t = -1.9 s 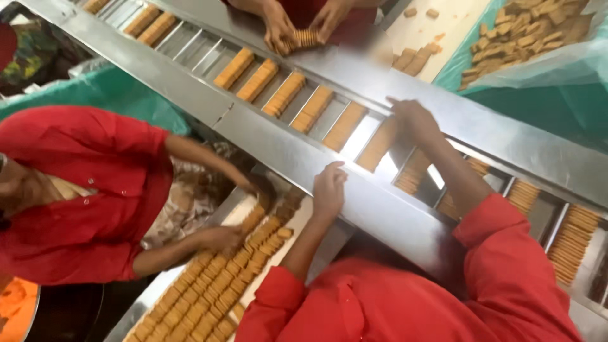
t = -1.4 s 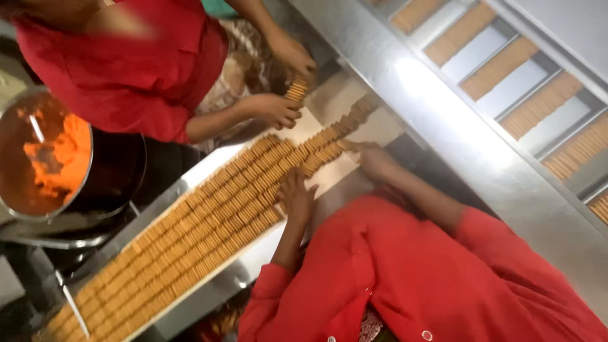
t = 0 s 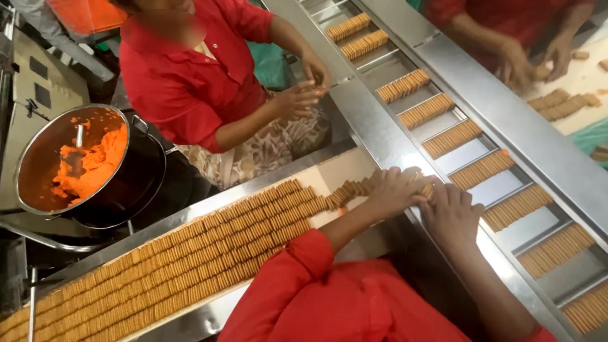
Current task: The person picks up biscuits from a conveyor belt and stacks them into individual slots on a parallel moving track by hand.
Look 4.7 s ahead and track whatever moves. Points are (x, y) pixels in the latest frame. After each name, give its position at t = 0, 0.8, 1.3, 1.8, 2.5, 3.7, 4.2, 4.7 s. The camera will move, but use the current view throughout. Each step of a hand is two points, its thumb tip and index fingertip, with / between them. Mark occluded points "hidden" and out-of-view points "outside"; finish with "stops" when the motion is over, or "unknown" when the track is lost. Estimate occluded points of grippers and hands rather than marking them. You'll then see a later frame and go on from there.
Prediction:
stack of biscuits: (425, 193) (425, 191) (429, 192) (432, 192) (447, 166) hidden hidden hidden
left hand: (425, 204)/(430, 181) (425, 201)/(429, 178) (426, 202)/(431, 178) (429, 206)/(435, 181) (429, 179)/(430, 160) (305, 253)/(309, 238) (305, 254)/(307, 232) (315, 259)/(310, 238)
right hand: (419, 204)/(435, 183) (423, 207)/(434, 181) (426, 207)/(439, 181) (431, 207)/(445, 181) (450, 180)/(459, 161) (341, 240)/(332, 225) (339, 245)/(331, 226) (332, 257)/(327, 235)

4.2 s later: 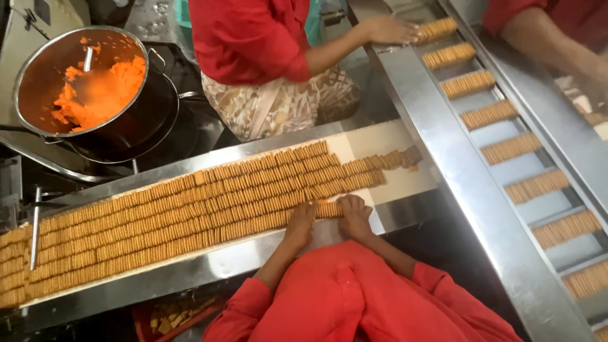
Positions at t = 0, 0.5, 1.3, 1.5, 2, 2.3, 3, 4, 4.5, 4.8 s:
stack of biscuits: (328, 210) (328, 215) (475, 159) (471, 111) hidden hidden hidden hidden hidden hidden
stack of biscuits: hidden hidden hidden hidden hidden (379, 178) (384, 193) (456, 203) (461, 203) (462, 201)
left hand: (309, 223)/(315, 202) (319, 229)/(316, 208) (462, 172)/(465, 149) (450, 124)/(452, 99) (367, 198)/(366, 175) (355, 195)/(352, 176) (370, 199)/(374, 184) (446, 217)/(467, 193) (451, 215)/(473, 191) (447, 209)/(468, 181)
right hand: (344, 219)/(339, 200) (335, 230)/(334, 208) (479, 173)/(497, 152) (485, 125)/(492, 100) (458, 209)/(451, 191) (394, 195)/(392, 184) (379, 205)/(382, 195) (455, 225)/(480, 203) (460, 220)/(486, 198) (461, 222)/(488, 199)

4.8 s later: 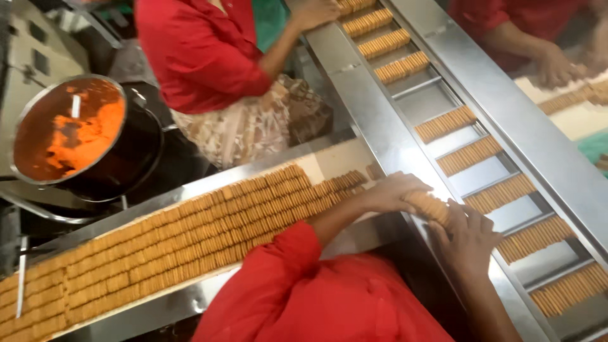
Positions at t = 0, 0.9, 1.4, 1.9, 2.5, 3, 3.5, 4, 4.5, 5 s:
stack of biscuits: (428, 206) (454, 166) hidden hidden hidden hidden hidden hidden hidden hidden
stack of biscuits: hidden hidden (320, 223) (331, 219) (418, 192) (414, 191) (415, 185) (420, 197) (422, 205) (423, 199)
left hand: (417, 216)/(433, 187) (326, 223)/(329, 220) (298, 244)/(295, 225) (326, 233)/(326, 212) (416, 205)/(427, 177) (414, 203)/(424, 179) (411, 190)/(418, 175) (420, 210)/(429, 187) (417, 220)/(427, 196) (419, 213)/(429, 188)
right hand: (430, 227)/(451, 202) (489, 169)/(483, 155) (351, 217)/(346, 203) (337, 225)/(334, 208) (411, 201)/(433, 182) (411, 203)/(429, 182) unknown

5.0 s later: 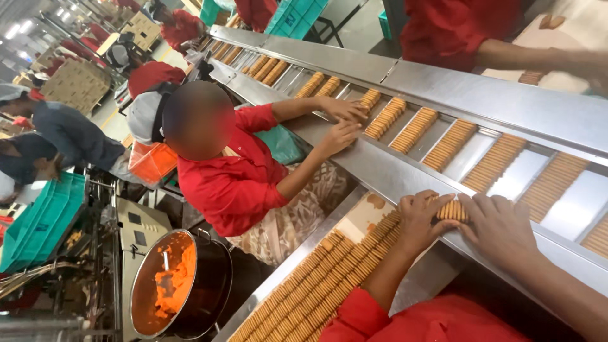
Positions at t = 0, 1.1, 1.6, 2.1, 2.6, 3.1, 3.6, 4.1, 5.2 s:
stack of biscuits: (453, 210) (462, 204) (459, 203) (478, 186) hidden hidden hidden hidden hidden
stack of biscuits: hidden hidden hidden hidden (422, 278) (432, 285) (454, 247) (480, 179) hidden
left hand: (460, 225)/(451, 196) (472, 219)/(461, 189) (449, 213)/(451, 184) (442, 217)/(442, 208) (407, 309)/(396, 286) (432, 302)/(422, 274) (446, 259)/(444, 227) (450, 196)/(452, 181) (321, 296)/(302, 267)
right hand: (462, 226)/(465, 195) (473, 221)/(472, 187) (472, 212)/(470, 185) (507, 165)/(491, 154) (451, 275)/(433, 266) (446, 281)/(435, 269) (465, 267)/(462, 237) (503, 174)/(492, 163) (462, 216)/(475, 205)

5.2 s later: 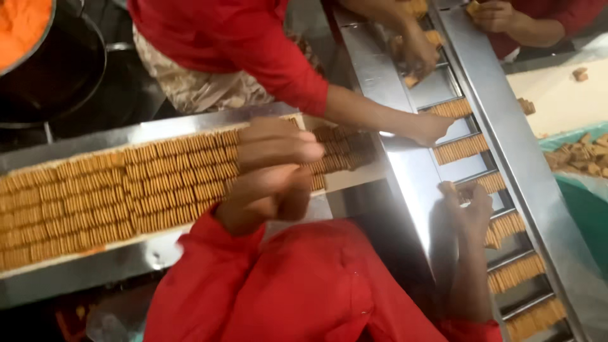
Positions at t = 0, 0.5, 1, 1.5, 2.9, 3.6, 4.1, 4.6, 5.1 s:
stack of biscuits: hidden hidden hidden hidden hidden (311, 189) (342, 201) outside hidden
left hand: (328, 179)/(343, 145) (198, 185)/(209, 143) (306, 217)/(338, 189) (300, 195)/(301, 173) (494, 261)/(507, 261) (283, 201)/(285, 187) (341, 214)/(342, 185) (549, 330)/outside (332, 220)/(338, 195)
right hand: (446, 188)/(459, 187) (413, 173)/(417, 167) (453, 266)/(453, 254) (344, 203)/(351, 196) outside (344, 192)/(342, 182) (356, 214)/(359, 196) outside (362, 221)/(361, 213)

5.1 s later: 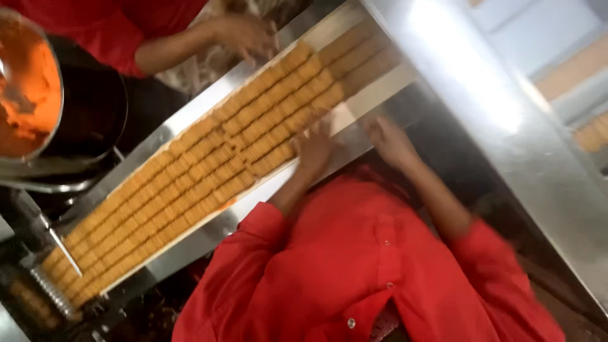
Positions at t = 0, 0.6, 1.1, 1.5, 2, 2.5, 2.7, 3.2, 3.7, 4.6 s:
stack of biscuits: hidden (337, 108) (427, 93) outside hidden hidden hidden hidden hidden hidden
stack of biscuits: hidden hidden hidden hidden hidden (307, 140) (317, 137) (373, 80) outside hidden
left hand: (348, 144)/(342, 116) (329, 127)/(322, 104) (419, 119)/(428, 78) outside (393, 151)/(409, 139) (296, 161)/(281, 146) (303, 156)/(298, 143) (363, 108)/(354, 75) outside (279, 182)/(274, 170)
right hand: (377, 133)/(373, 124) (361, 109)/(350, 83) (457, 126)/(467, 96) outside (542, 177)/(542, 166) (336, 126)/(328, 119) (341, 137)/(327, 120) (395, 90)/(391, 66) outside (313, 150)/(300, 139)

